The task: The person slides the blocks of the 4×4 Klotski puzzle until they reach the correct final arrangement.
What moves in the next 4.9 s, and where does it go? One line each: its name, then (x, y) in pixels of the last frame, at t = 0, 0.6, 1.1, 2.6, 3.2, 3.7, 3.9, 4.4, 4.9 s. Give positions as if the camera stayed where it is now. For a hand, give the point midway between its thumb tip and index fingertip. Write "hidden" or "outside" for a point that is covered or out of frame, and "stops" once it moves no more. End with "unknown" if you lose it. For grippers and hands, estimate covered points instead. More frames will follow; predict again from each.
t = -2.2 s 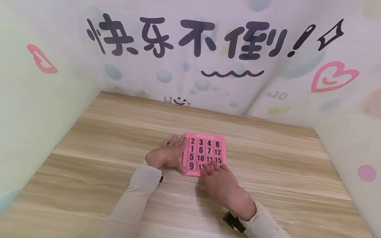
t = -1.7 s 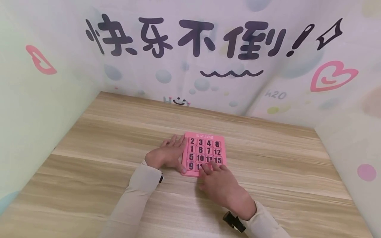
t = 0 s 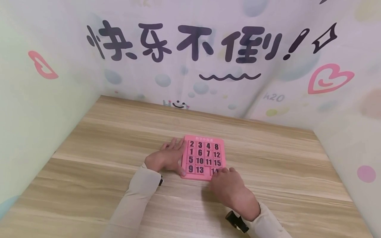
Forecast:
pink number 15 tile: (217, 163) (217, 163) (217, 163) (217, 163) (217, 167) (218, 170) stops
right hand: (218, 186) (208, 184) (209, 184) (212, 172) (212, 177) (214, 181) (215, 182) (216, 184) (216, 186)

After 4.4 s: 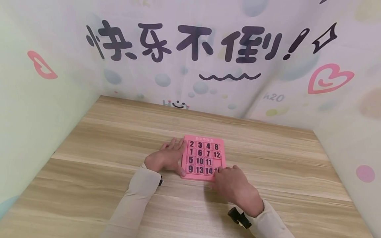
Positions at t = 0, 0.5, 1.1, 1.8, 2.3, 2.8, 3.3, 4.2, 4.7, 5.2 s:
pink number 12 tile: (217, 155) (217, 155) (217, 155) (217, 156) (217, 156) (216, 158) (217, 161) (217, 164) (217, 163) hidden
right hand: (216, 184) (217, 186) (214, 165) (209, 167) (210, 168) (210, 170) (213, 175) (215, 175) (211, 156) (209, 152)

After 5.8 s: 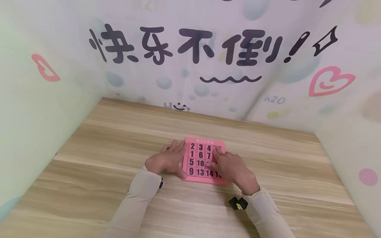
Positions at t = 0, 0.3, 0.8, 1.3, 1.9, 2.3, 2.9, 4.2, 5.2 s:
pink number 4 tile: (209, 148) (209, 148) (209, 148) (209, 148) (209, 148) (209, 148) (208, 148) (213, 148) (217, 149)
right hand: (209, 157) (209, 158) (210, 161) (211, 167) (212, 169) (207, 156) (201, 153) (204, 153) (208, 153)

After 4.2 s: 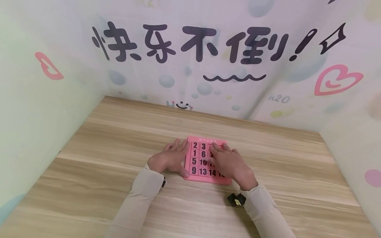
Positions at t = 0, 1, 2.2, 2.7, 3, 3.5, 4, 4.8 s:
pink number 3 tile: (204, 147) (204, 147) hidden (207, 147) (208, 147) (211, 147) (211, 147) hidden

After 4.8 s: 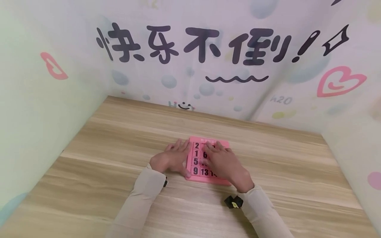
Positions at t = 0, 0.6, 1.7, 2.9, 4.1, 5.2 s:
pink number 2 tile: (197, 145) (199, 146) (205, 146) stops
right hand: (201, 153) (194, 155) (200, 153) (193, 161) unknown

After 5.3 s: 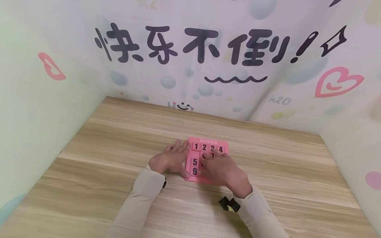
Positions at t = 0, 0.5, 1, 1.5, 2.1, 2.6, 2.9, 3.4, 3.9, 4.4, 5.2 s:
pink number 5 tile: (195, 162) (195, 162) (195, 161) (195, 158) (195, 155) stops
right hand: (199, 165) (195, 172) (193, 173) (192, 169) (193, 165) (193, 165) (194, 166) (193, 166) (194, 166) (194, 175) (192, 182)

